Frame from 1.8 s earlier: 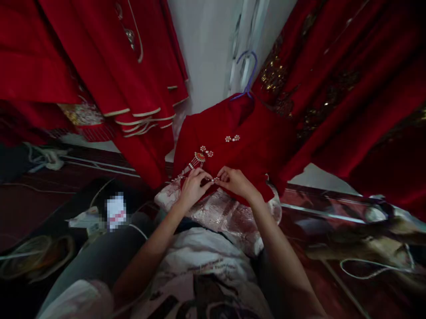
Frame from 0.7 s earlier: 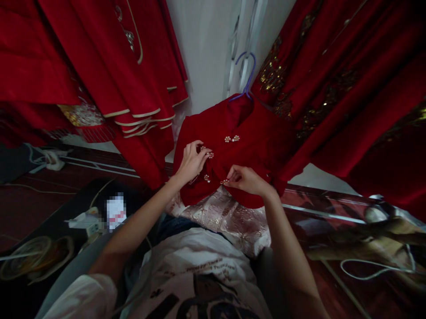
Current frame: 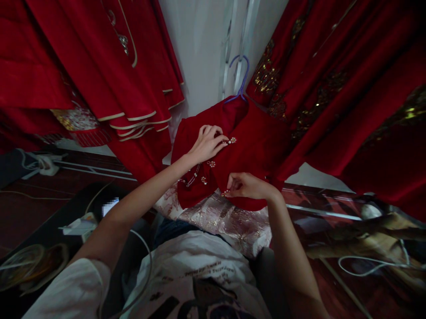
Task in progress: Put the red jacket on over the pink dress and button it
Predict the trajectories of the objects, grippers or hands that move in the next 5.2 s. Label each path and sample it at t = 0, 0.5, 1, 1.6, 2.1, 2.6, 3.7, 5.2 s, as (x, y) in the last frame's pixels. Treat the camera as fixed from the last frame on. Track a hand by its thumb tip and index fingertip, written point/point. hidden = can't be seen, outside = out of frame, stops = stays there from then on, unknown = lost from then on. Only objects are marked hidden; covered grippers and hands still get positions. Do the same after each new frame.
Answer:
red jacket: (225, 154) (229, 153) (228, 153) (229, 154) (235, 120) (241, 139) (283, 202) (283, 202)
pink brocade dress: (220, 218) (220, 218) (220, 218) (220, 218) (220, 218) (225, 192) (222, 195) (228, 197)
left hand: (226, 145)/(227, 140) (232, 138)/(235, 137) (232, 142)/(231, 142) (214, 131)/(216, 114) (184, 117)/(186, 120) (192, 112)/(193, 121) (188, 143)/(189, 146) (204, 153)/(207, 151)
right hand: (227, 195)/(231, 190) (235, 173)/(233, 168) (241, 140)/(240, 136) (224, 128)/(242, 120) (274, 115)/(276, 122) (277, 116)/(281, 123) (277, 154)/(275, 156) (320, 155)/(317, 153)

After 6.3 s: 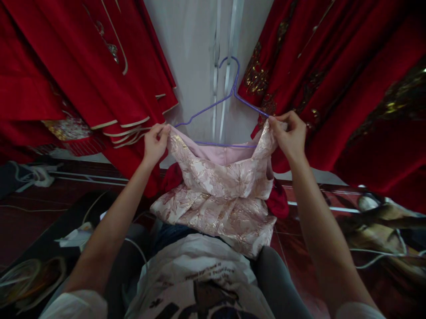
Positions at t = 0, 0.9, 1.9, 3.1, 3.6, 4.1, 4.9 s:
red jacket: (278, 202) (278, 202) (276, 198) (196, 122) (202, 146) (208, 132) (215, 130)
pink brocade dress: (222, 193) (221, 194) (219, 193) (224, 195) (230, 196) (218, 214) (218, 214)
left hand: (170, 128)/(173, 133) (178, 120)/(179, 123) (195, 150)/(192, 147) (192, 89)/(187, 103) (217, 120)/(212, 126) (198, 126)/(195, 129) (200, 134)/(198, 134)
right hand: (272, 118)/(273, 124) (269, 119)/(272, 125) (267, 119)/(270, 126) (270, 117)/(271, 123) (256, 94)/(249, 124) (257, 108)/(262, 104) (310, 139)/(314, 124)

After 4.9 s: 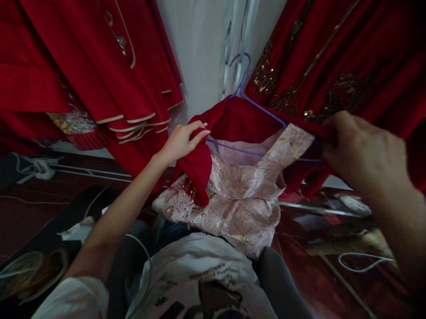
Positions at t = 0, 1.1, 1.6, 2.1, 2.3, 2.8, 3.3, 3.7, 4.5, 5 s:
red jacket: (223, 128) (232, 148) stops
left hand: (209, 132)/(206, 132) (225, 152)/(227, 153) (227, 152)/(229, 151) (237, 147)/(232, 151) (238, 146)/(232, 152) (237, 147)/(232, 152) (237, 145)/(232, 149) stops
right hand: (323, 141)/(328, 126) (235, 154)/(245, 141) (236, 148)/(239, 140) (243, 145)/(241, 135) (242, 144)/(240, 134) (237, 144)/(238, 132) (237, 143)/(236, 131) stops

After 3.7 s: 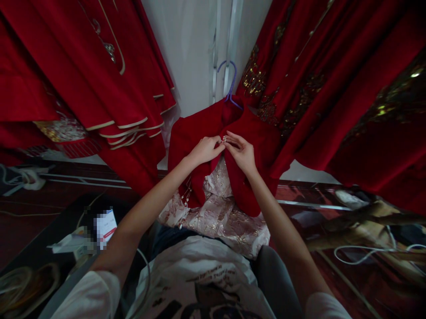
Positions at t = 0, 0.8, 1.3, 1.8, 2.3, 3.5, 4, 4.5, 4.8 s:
left hand: (224, 145)/(221, 147) (227, 146)/(224, 149) (227, 146)/(222, 150) (225, 161)/(227, 154) (200, 163)/(194, 156) (202, 160)/(201, 155) (202, 159)/(202, 155) (196, 164)/(200, 155) (202, 183)/(198, 175)
right hand: (226, 144)/(227, 131) (227, 144)/(228, 132) (228, 144)/(227, 131) (231, 162)/(237, 141) (250, 166)/(252, 156) (208, 158)/(208, 155) (207, 157)/(207, 155) (207, 166)/(206, 159) (231, 183)/(228, 177)

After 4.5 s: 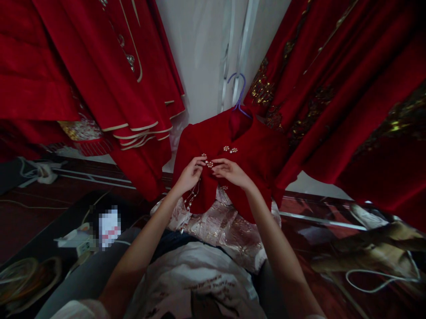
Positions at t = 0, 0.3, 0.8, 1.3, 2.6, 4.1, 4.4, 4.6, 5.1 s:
left hand: (202, 169)/(206, 161) (207, 188)/(203, 180) (206, 188)/(202, 176) (212, 179)/(207, 174) (217, 182)/(217, 179) (217, 182)/(216, 181) (217, 182)/(217, 181) (216, 174)/(215, 170) (212, 163)/(214, 165)
right hand: (213, 172)/(212, 165) (236, 190)/(233, 184) (227, 188)/(223, 181) (246, 184)/(245, 179) (220, 177)/(218, 174) (221, 186)/(223, 180) (221, 184)/(223, 181) (225, 185)/(226, 182) (230, 187)/(230, 183)

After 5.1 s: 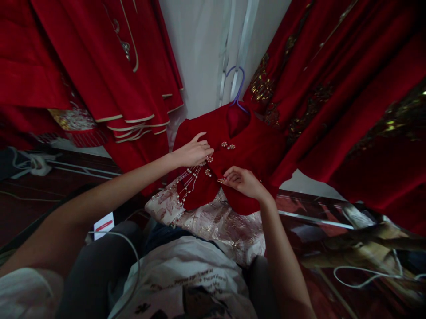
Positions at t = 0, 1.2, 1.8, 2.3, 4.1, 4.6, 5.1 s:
red jacket: (224, 159) (228, 161) (228, 161) (228, 161) (227, 152) (229, 142) (232, 131)
pink brocade dress: (214, 220) (214, 220) (214, 220) (214, 220) (214, 220) (214, 220) (222, 214)
left hand: (207, 158)/(210, 161) (230, 150)/(233, 149) (228, 148)/(229, 147) (227, 148)/(228, 145) unknown
right hand: (225, 183)/(224, 179) (244, 184)/(238, 180) (246, 183)/(240, 179) (243, 185)/(237, 180) (238, 127)/(242, 129) unknown

